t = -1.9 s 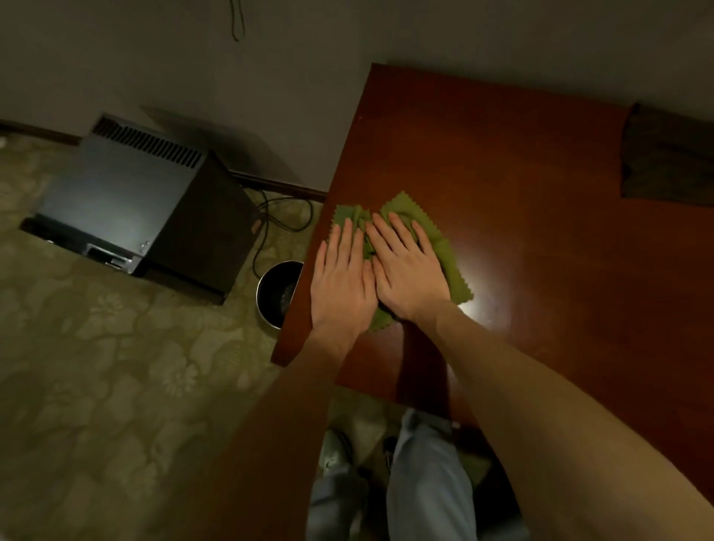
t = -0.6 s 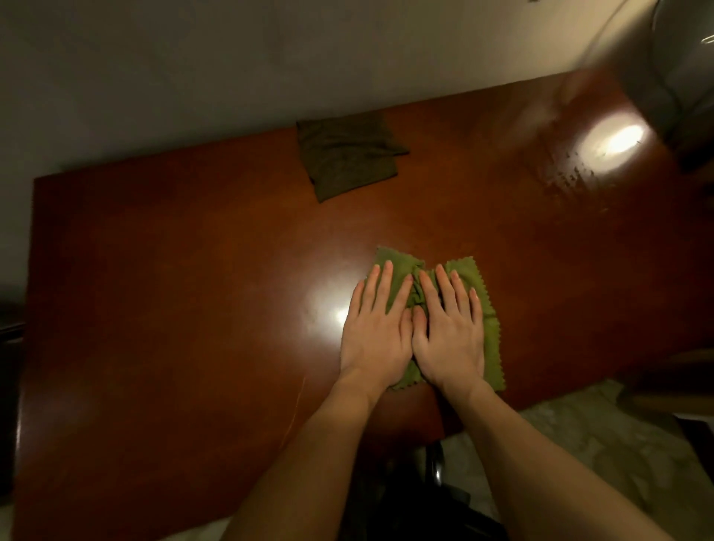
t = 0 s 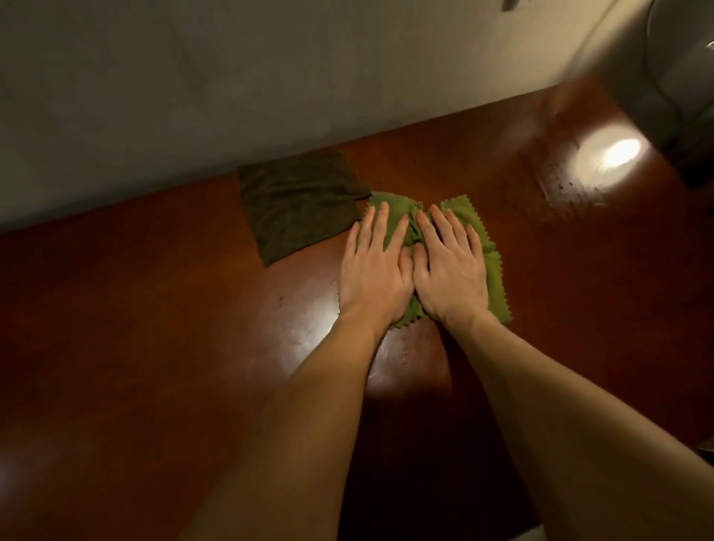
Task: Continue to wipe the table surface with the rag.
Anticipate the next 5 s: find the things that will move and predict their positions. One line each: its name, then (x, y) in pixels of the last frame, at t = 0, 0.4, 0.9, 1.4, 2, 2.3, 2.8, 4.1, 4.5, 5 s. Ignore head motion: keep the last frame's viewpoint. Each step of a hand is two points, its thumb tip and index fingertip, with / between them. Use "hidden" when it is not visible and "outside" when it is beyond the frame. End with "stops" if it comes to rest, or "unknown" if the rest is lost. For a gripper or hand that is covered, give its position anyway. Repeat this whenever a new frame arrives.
green rag: (422, 259) (422, 322) (428, 496) (528, 448) (577, 279) (587, 246) (586, 294) outside (705, 288) (606, 371)
left hand: (407, 246)/(400, 212) (405, 314)/(400, 274) (414, 498)/(403, 433) (519, 450)/(510, 394) (565, 260)/(563, 225) (573, 228)/(573, 194) (570, 275)/(574, 238) outside (699, 266)/(707, 236) (596, 355)/(598, 311)
right hand: (419, 243)/(425, 211) (418, 315)/(426, 276) (421, 484)/(434, 430) (527, 439)/(549, 393) (582, 259)/(603, 235) (589, 228)/(609, 204) (584, 282)/(603, 256) outside (698, 268)/outside (608, 358)/(637, 332)

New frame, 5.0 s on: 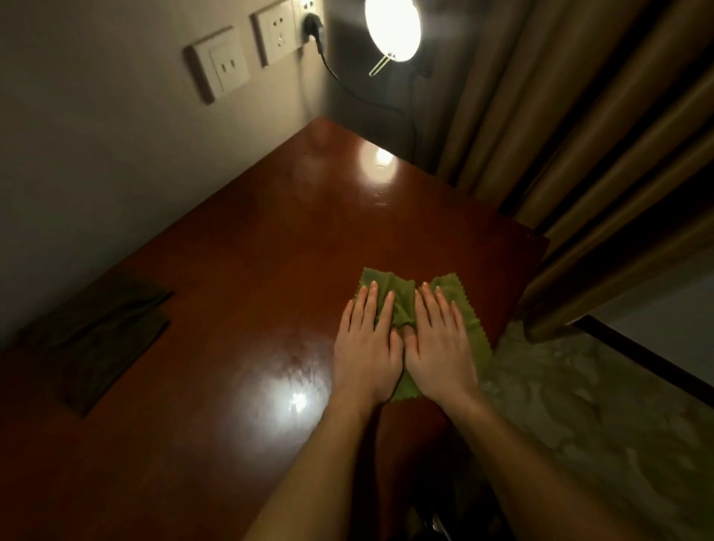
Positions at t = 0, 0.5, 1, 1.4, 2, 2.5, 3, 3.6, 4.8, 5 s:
green rag: (413, 332) (416, 346) (388, 210) (361, 202) (392, 339) (372, 215) (292, 178) (350, 317) (262, 206) (264, 260)
left hand: (396, 327)/(387, 292) (395, 343)/(386, 310) (372, 203)/(361, 179) (341, 194)/(325, 174) (353, 332)/(352, 288) (265, 296)/(245, 269) (269, 299)/(247, 266) (250, 284)/(236, 261) (231, 243)/(214, 225) (221, 254)/(211, 237)
right hand: (408, 323)/(421, 291) (417, 341)/(452, 314) (381, 202)/(390, 176) (348, 199)/(344, 175) (355, 327)/(387, 318) (352, 204)/(369, 182) (262, 177)/(261, 156) (328, 304)/(338, 273) (231, 210)/(231, 185) (227, 263)/(225, 235)

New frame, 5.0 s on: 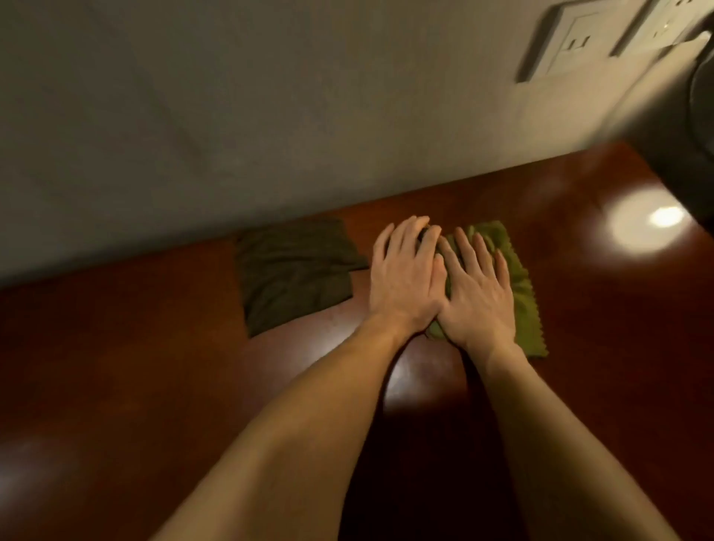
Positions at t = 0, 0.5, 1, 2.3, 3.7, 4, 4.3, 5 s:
green rag: (474, 288) (463, 424) (324, 268) (552, 208) (456, 311) (553, 273) (614, 206) (554, 253)
dark brown cloth: (297, 270) (236, 286) (147, 267) (392, 246) (395, 257) (414, 239) (422, 257) (416, 258)
left hand: (438, 258)/(435, 232) (222, 320)/(248, 287) (105, 238)/(114, 230) (411, 246)/(415, 215) (418, 234)/(417, 221) (432, 228)/(434, 218) (436, 234)/(441, 227) (430, 242)/(431, 231)
right hand: (436, 269)/(447, 235) (439, 392)/(465, 356) (297, 265)/(306, 233) (532, 190)/(538, 167) (414, 301)/(421, 262) (551, 246)/(581, 225) (624, 177)/(623, 172) (548, 240)/(534, 220)

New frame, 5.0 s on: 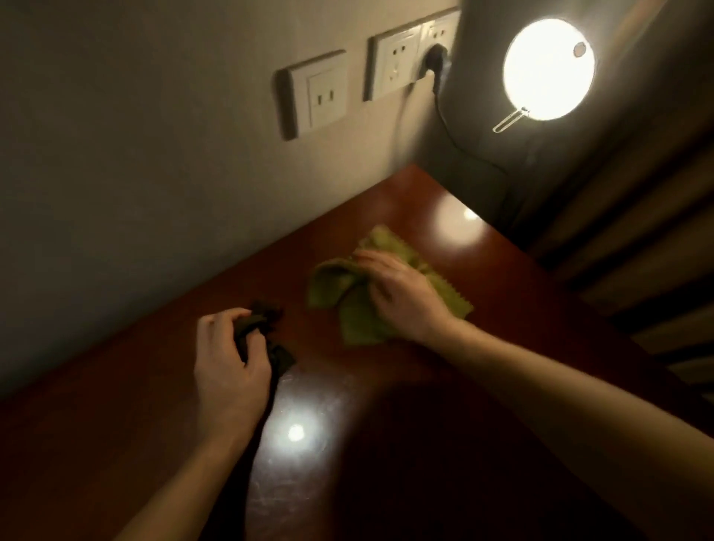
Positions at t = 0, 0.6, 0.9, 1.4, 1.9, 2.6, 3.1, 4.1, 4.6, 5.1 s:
green rag: (385, 290) (337, 362) (589, 363) outside outside outside outside outside outside (156, 440)
dark brown cloth: (259, 340) (255, 345) (264, 346) (192, 444) outside outside outside outside outside outside
left hand: (254, 329)/(252, 315) (255, 334)/(251, 318) (263, 327)/(256, 316) (183, 424)/(189, 411) outside outside outside outside outside outside
right hand: (374, 281)/(358, 263) (310, 353)/(298, 316) (582, 350)/(577, 318) outside outside/(348, 477) outside unknown

